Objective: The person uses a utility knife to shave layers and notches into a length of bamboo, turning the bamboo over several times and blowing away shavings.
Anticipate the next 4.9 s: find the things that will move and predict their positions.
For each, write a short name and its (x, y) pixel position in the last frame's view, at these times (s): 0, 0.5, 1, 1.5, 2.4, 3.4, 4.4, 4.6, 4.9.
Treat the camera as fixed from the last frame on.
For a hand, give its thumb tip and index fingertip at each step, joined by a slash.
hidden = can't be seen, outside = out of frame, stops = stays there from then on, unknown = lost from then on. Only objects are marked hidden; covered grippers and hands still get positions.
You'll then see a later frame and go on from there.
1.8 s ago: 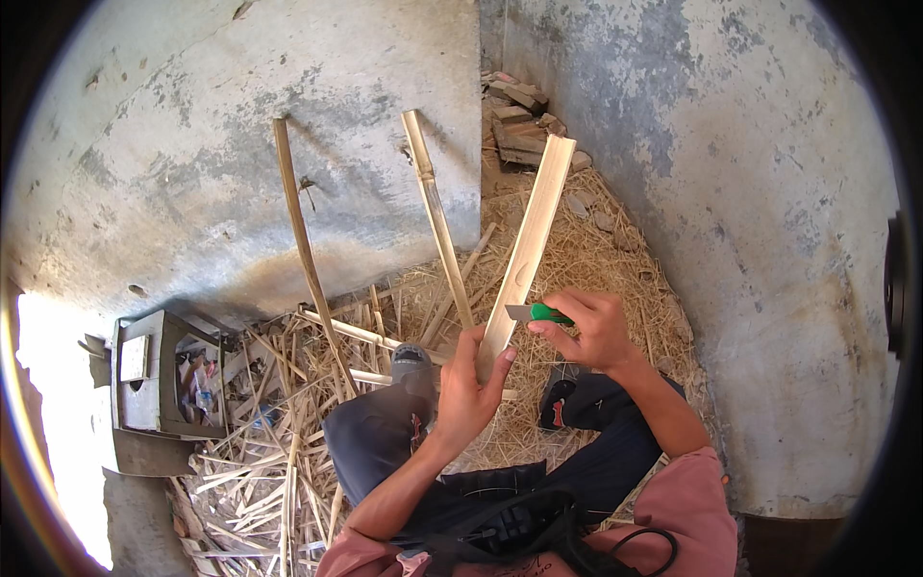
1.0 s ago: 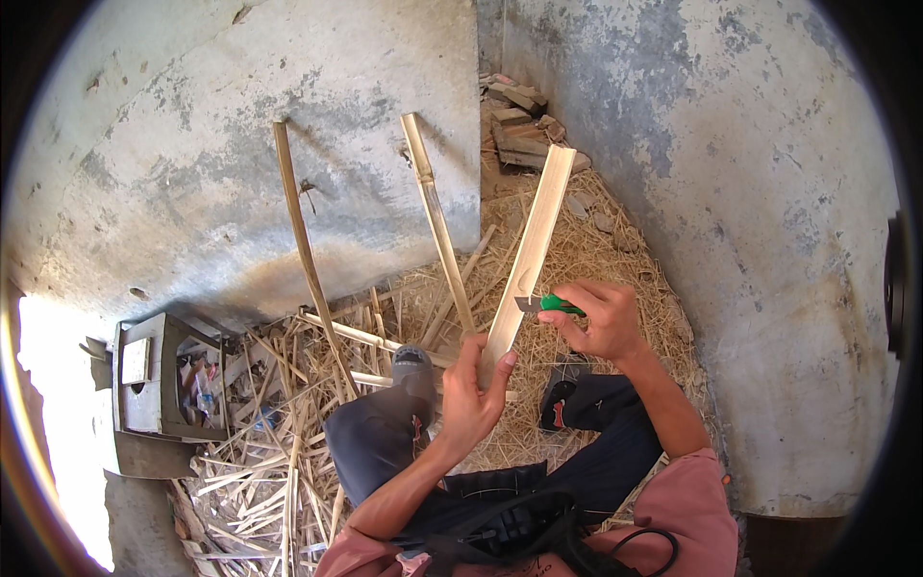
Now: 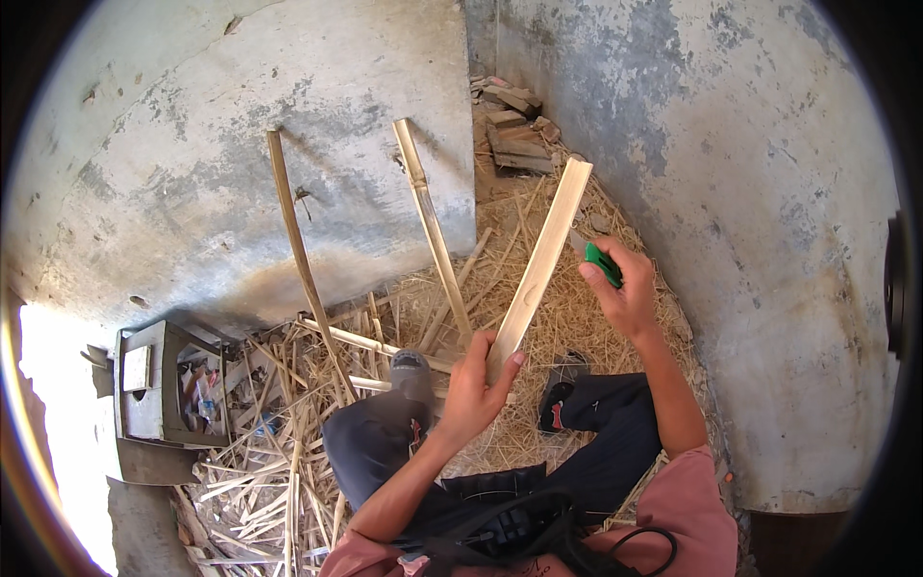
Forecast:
pale split bamboo strip: (537, 277) (545, 276) (514, 301) (516, 314) (516, 333) (500, 318) (495, 313) (495, 318) (509, 332)
green utility knife: (600, 261) (581, 280) (551, 310) (566, 303) (572, 305) (530, 338) (529, 331) (540, 317) (657, 233)
left hand: (520, 356)/(504, 342) (525, 362)/(510, 340) (522, 357)/(499, 328) (511, 356)/(512, 353) (472, 337)/(468, 310) (521, 360)/(494, 351) (505, 349)/(494, 340) (508, 349)/(495, 339) (518, 356)/(501, 348)
right hand: (578, 267)/(587, 254) (551, 287)/(559, 268) (517, 327)/(524, 311) (534, 306)/(539, 298) (538, 306)/(552, 312) (518, 355)/(526, 332) (517, 347)/(537, 323) (529, 326)/(548, 305) (629, 228)/(634, 225)

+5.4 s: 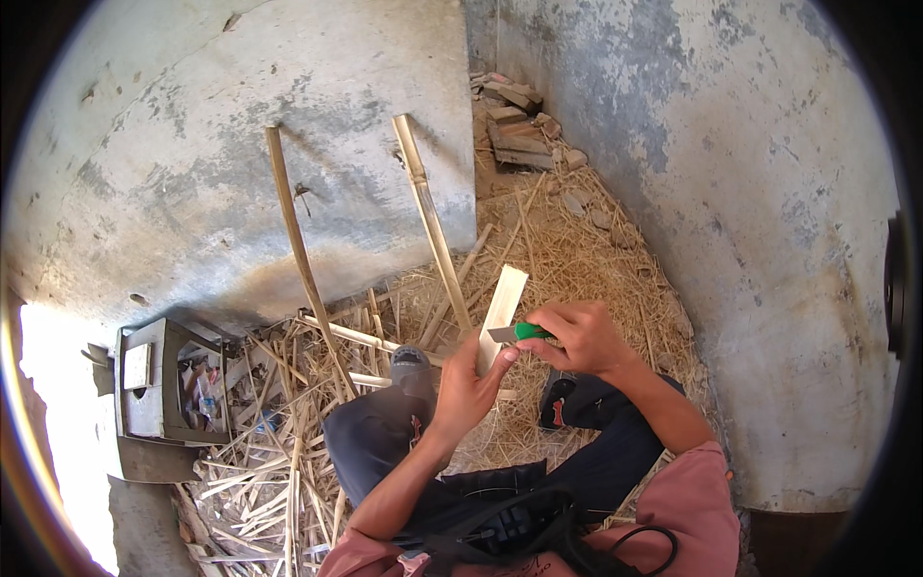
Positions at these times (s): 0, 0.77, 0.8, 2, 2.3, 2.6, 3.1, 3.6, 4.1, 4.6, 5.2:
green utility knife: (529, 332) (538, 322) (542, 315) (618, 243) (520, 334) (512, 344) (515, 341) (522, 330) (581, 270) (563, 294) (520, 330)
left hand: (514, 349)/(502, 337) (513, 349)/(501, 343) (512, 349)/(499, 344) (513, 347)/(489, 341) (516, 360)/(497, 334) (520, 358)/(504, 335) (511, 352)/(506, 346) (519, 347)/(503, 346) (510, 346)/(499, 345) (510, 349)/(491, 352) (496, 340)/(481, 335)
right hand: (521, 347)/(532, 327) (526, 335)/(544, 314) (532, 325)/(550, 306) (603, 242)/(607, 239) (515, 349)/(527, 326) (507, 359)/(516, 337) (512, 350)/(521, 333) (518, 336)/(532, 317) (559, 275)/(566, 259) (533, 304)/(533, 275) (511, 344)/(522, 324)

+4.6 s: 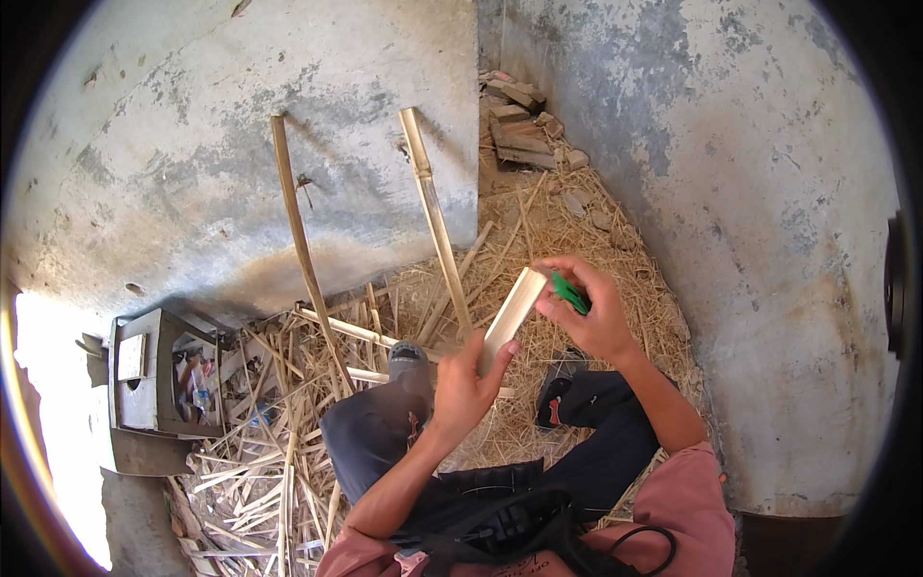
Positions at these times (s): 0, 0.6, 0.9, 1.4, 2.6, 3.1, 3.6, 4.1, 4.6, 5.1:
pale split bamboo strip: (511, 314) (494, 302) (495, 300) (496, 299) (499, 306) (496, 305) (504, 324) (491, 306) stops
green utility knife: (568, 293) (524, 328) (525, 325) (534, 316) (564, 279) (563, 275) (685, 200) (539, 310) (522, 322) (532, 310)
left hand: (513, 347)/(493, 349) (500, 337)/(484, 332) (500, 335)/(485, 331) (499, 335)/(483, 344) (500, 336)/(485, 348) (500, 336)/(487, 343) (506, 347)/(490, 355) (498, 338)/(479, 345) (496, 336)/(478, 339) (496, 334)/(478, 349)
right hand: (538, 301)/(539, 272) (515, 342)/(526, 322) (518, 337)/(531, 318) (523, 329)/(543, 309) (547, 288)/(567, 271) (546, 286)/(565, 268) (653, 203)/(657, 197) (527, 323)/(538, 300) (515, 337)/(522, 315) (527, 321)/(537, 301)

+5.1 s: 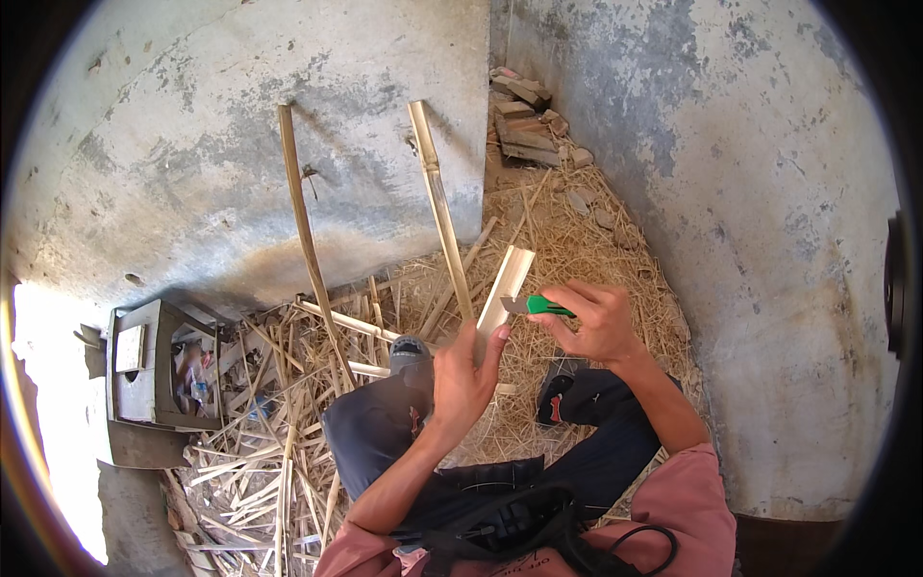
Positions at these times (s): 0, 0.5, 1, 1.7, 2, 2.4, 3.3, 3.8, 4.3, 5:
green utility knife: (541, 306) (575, 275) (568, 294) (541, 311) (545, 307) (567, 282) (579, 269) (580, 266) (575, 265) (640, 238)
right hand: (535, 316)/(545, 297) (567, 280)/(579, 261) (554, 305)/(566, 283) (530, 328)/(541, 305) (534, 322)/(548, 301) (553, 294)/(570, 273) (562, 281)/(577, 258) (562, 276)/(576, 256) (561, 275)/(574, 258) (634, 236)/(634, 229)

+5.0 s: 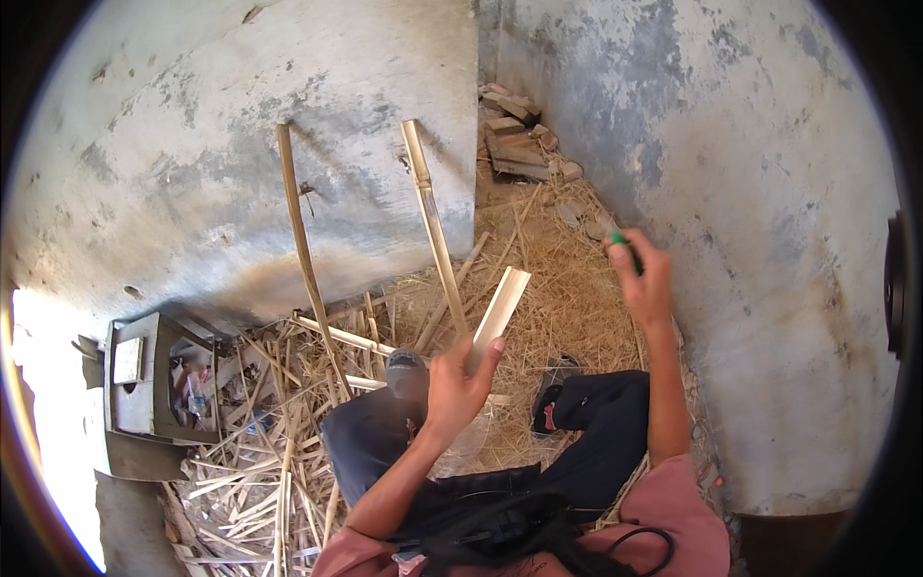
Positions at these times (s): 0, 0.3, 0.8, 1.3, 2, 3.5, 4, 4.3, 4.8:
green utility knife: (625, 247) (540, 318) (532, 327) (526, 332) (568, 282) (529, 342) (530, 339) (555, 310) (564, 310)
left hand: (501, 342)/(489, 345) (500, 343)/(496, 339) (502, 343)/(490, 342) (502, 344)/(491, 341) (512, 357)/(503, 360) (510, 351)/(505, 345) (508, 348)/(504, 343) (508, 346)/(502, 345) (496, 347)/(499, 362)
right hand: (617, 245)/(619, 238) (528, 332)/(542, 311) (523, 343)/(533, 320) (518, 345)/(528, 324) (576, 281)/(587, 268) (519, 356)/(532, 336) (522, 350)/(536, 331) (542, 321)/(558, 305) (549, 318)/(561, 300)

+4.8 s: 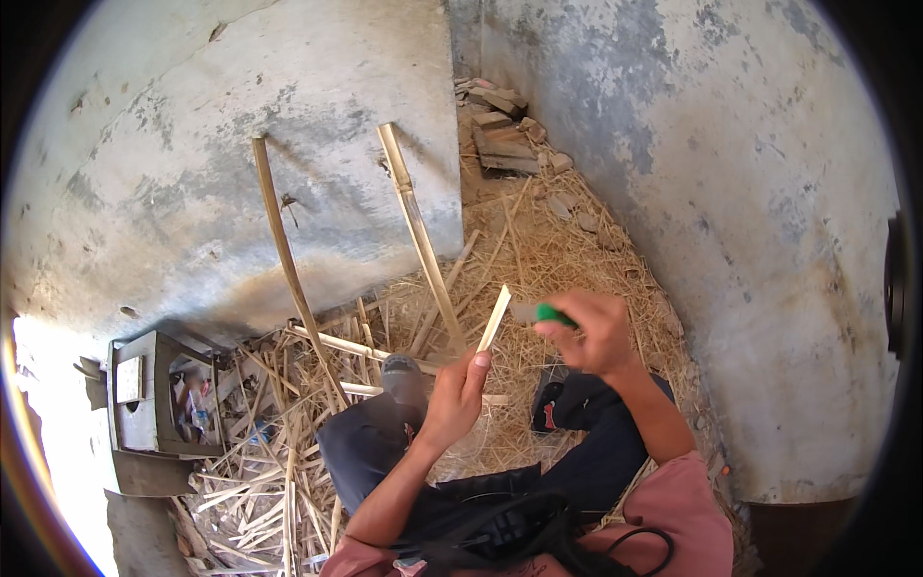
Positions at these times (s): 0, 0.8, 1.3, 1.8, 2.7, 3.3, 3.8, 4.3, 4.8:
pale split bamboo strip: (493, 323) (494, 320) (500, 335) (503, 338) (584, 298) (503, 209) (521, 204) (522, 208) (517, 212)
green utility knife: (551, 314) (516, 340) (665, 233) (554, 310) (689, 255) (515, 352) (513, 356) (513, 353) (513, 348)
left hand: (483, 354)/(488, 368) (489, 351)/(491, 353) (496, 361)/(492, 366) (512, 363)/(491, 352) (499, 394)/(483, 373) (502, 375)/(485, 340) (491, 364)/(477, 347) stops
right hand: (535, 323)/(549, 304) (506, 353)/(522, 333) (628, 231)/(635, 227) (525, 317)/(523, 296) (706, 219)/(688, 202) (510, 366)/(508, 338) (508, 372)/(507, 344) (506, 367)/(508, 342) (507, 361)/(510, 335)

